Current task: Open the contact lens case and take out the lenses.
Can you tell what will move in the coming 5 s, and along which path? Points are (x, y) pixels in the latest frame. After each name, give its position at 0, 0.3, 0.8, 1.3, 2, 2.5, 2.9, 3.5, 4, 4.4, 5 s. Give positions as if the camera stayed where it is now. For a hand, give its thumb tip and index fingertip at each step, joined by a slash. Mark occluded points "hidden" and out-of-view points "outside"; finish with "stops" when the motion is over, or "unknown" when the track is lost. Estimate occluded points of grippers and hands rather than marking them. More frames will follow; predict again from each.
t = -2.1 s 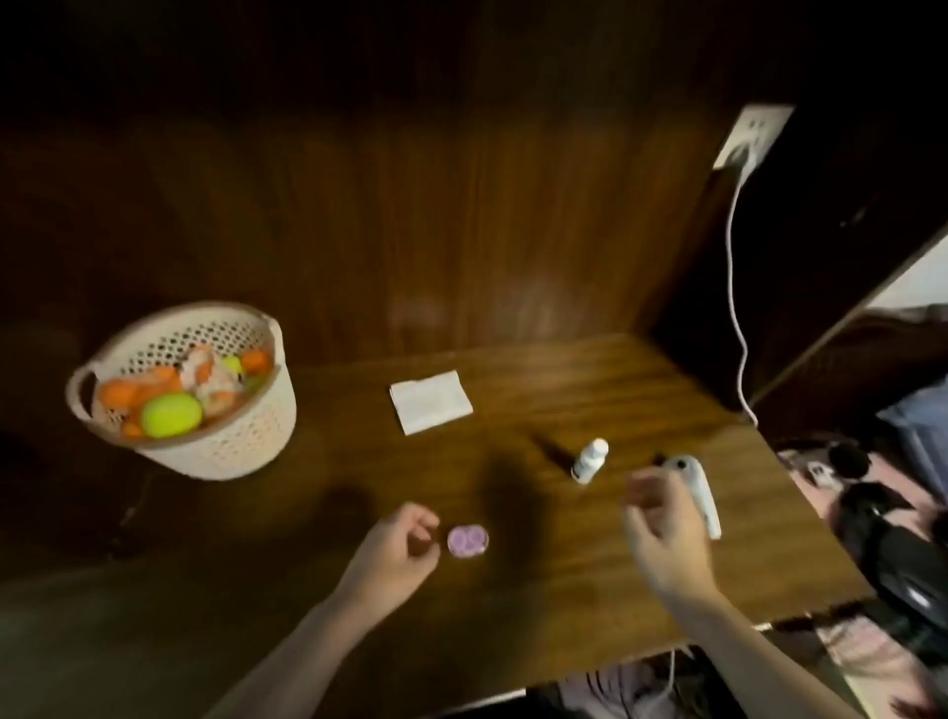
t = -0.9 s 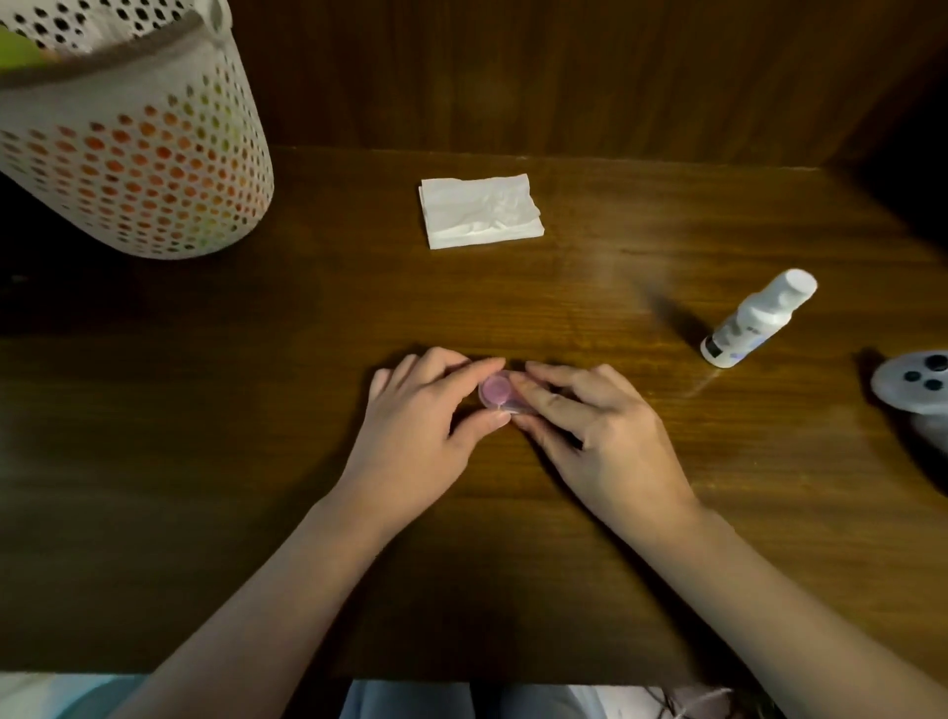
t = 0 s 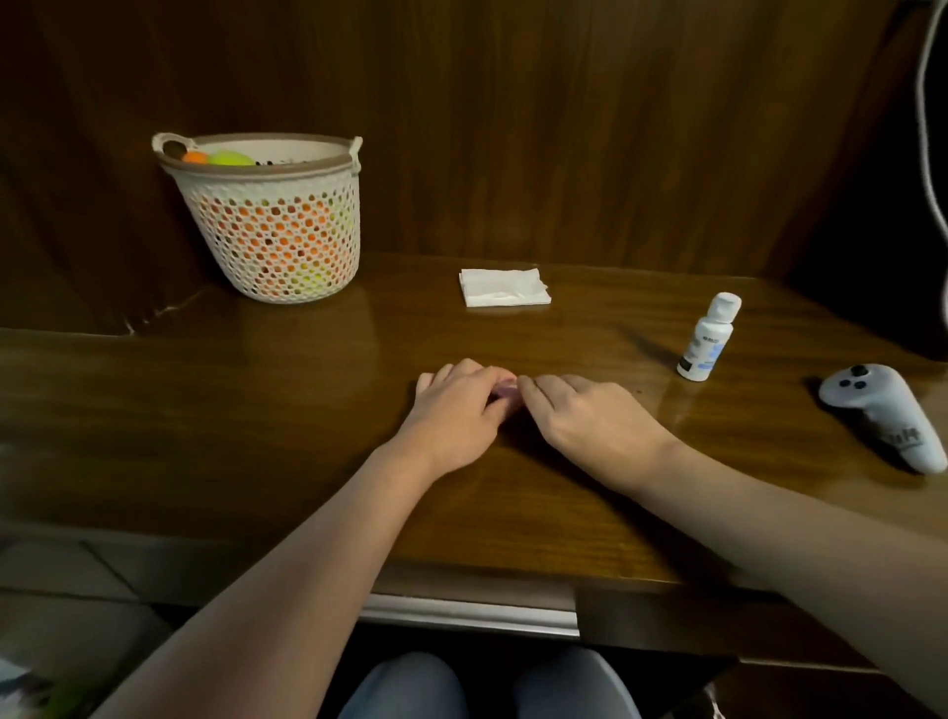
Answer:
clear plastic hinged box: (510, 388) (505, 386) (503, 392) (511, 396) (514, 397) (526, 399) (525, 395) (522, 383) stops
clear two-well contact lens case: hidden hidden hidden hidden hidden (526, 402) (526, 401) (524, 398) (524, 397) (525, 395) (583, 383)
pink round cap: (505, 387) (505, 388) (506, 390) (507, 392) (511, 394) (513, 396) (514, 396) (512, 395) (512, 393) (512, 389) (572, 379)
left hand: (508, 391)/(518, 371) (500, 394)/(511, 366) (498, 397)/(514, 373) (522, 398)/(522, 379) (518, 398)/(525, 383) (522, 403)/(514, 368) (524, 409)/(511, 345) (524, 405)/(518, 364) (523, 403)/(515, 364) (522, 402)/(517, 366) (547, 406)/(484, 327)
right hand: (540, 412)/(512, 368) (541, 408)/(511, 372) (532, 405)/(496, 376) (520, 397)/(512, 383) (534, 402)/(522, 391) (537, 373)/(524, 362) (534, 356)/(527, 358) (521, 400)/(529, 388) (518, 405)/(535, 391) (522, 393)/(533, 396) (574, 387)/(585, 383)

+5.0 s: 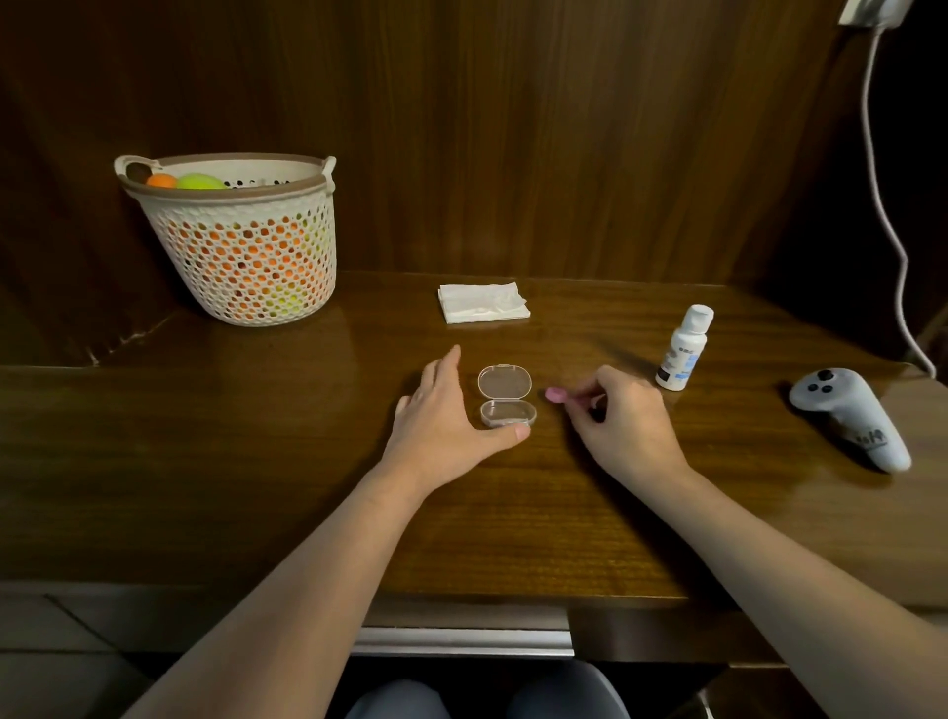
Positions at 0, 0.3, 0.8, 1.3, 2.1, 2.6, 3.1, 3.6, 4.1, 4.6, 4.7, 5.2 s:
clear plastic hinged box: (507, 400) (505, 400) (485, 400) (430, 376) stops
clear two-well contact lens case: (566, 399) hidden hidden hidden (527, 479) stops
pink round cap: (555, 394) (552, 396) (537, 401) (523, 406) (513, 475) stops
left hand: (532, 423)/(466, 345) (520, 420)/(497, 370) (478, 403)/(483, 387) (435, 389)/(439, 365) (525, 462)/(521, 448) stops
right hand: (557, 402)/(568, 397) (522, 428)/(520, 360) (506, 424)/(485, 373) (521, 406)/(516, 388) (535, 481)/(542, 464) (530, 475)/(533, 461) (534, 485)/(526, 467) (530, 477)/(532, 435) (531, 489)/(530, 435) (525, 497)/(530, 426) stops

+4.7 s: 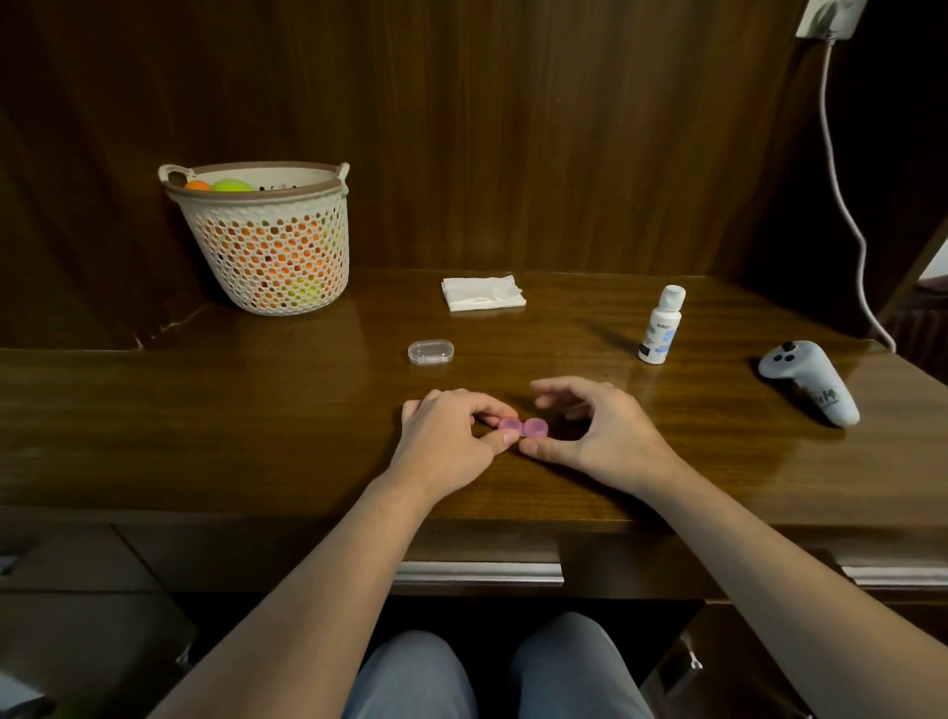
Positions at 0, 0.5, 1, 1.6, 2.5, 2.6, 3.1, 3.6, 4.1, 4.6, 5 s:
pink round cap: (535, 427) (535, 428) (536, 426) (590, 391) hidden hidden hidden hidden hidden hidden hidden
right hand: (521, 440)/(529, 384) (520, 442)/(527, 388) (520, 438)/(526, 387) (588, 377)/(584, 387) (529, 427)/(524, 395) (529, 426)/(525, 394) (531, 430)/(527, 405) (530, 429)/(527, 402) (531, 429)/(526, 403) (527, 431)/(538, 414) (526, 432)/(538, 411)

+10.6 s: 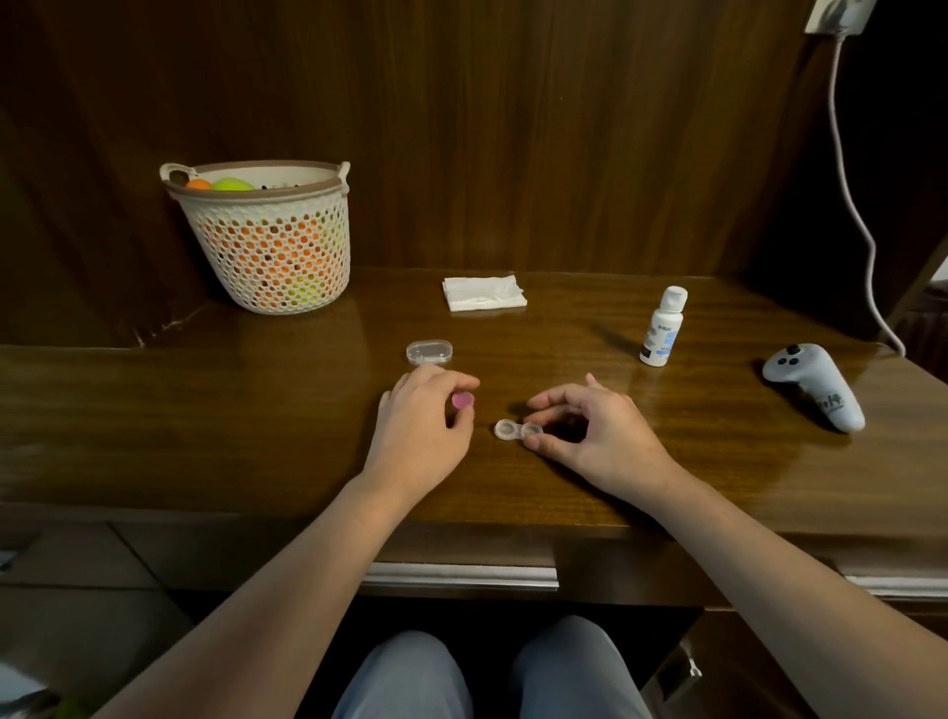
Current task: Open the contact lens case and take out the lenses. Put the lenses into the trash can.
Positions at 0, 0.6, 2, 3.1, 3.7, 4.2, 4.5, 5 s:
clear two-well contact lens case: (518, 431) (480, 438) outside outside outside outside outside outside
left hand: (471, 403)/(478, 377) (468, 453)/(465, 406) outside outside outside outside outside outside
right hand: (528, 428)/(530, 400) (494, 436)/(490, 402) outside outside outside outside outside outside

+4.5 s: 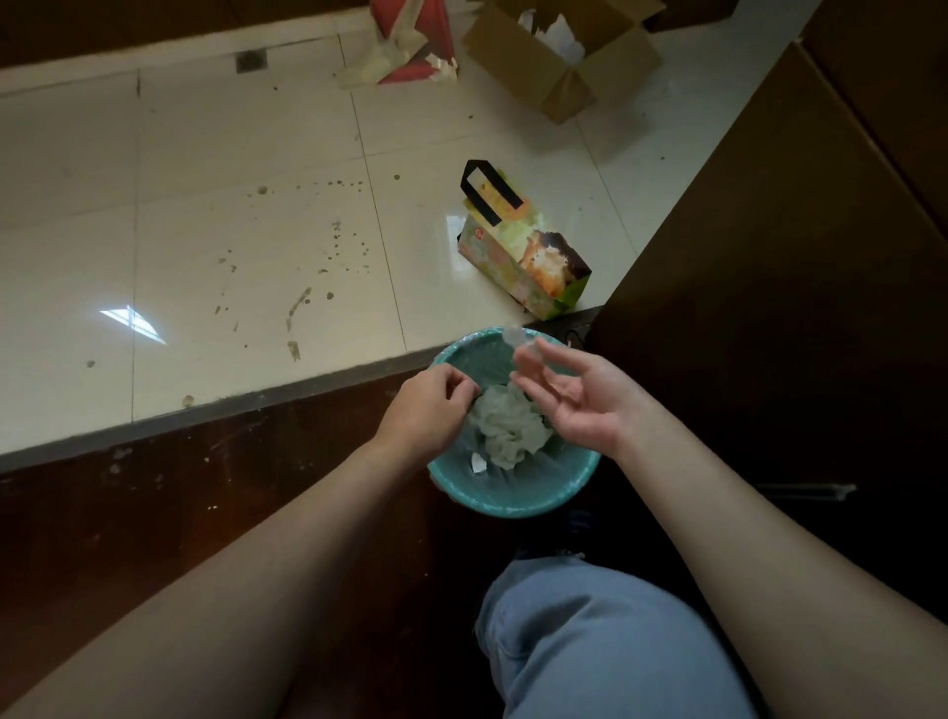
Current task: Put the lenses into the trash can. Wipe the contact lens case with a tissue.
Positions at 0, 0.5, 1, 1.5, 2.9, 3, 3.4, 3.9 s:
clear two-well contact lens case: (521, 342) (518, 393) (527, 373) outside hidden hidden hidden hidden
left hand: (474, 378)/(473, 389) (484, 381)/(485, 390) (483, 365)/(485, 375) outside unknown
right hand: (531, 350)/(516, 358) (516, 403)/(513, 406) (522, 385)/(531, 384) outside unknown

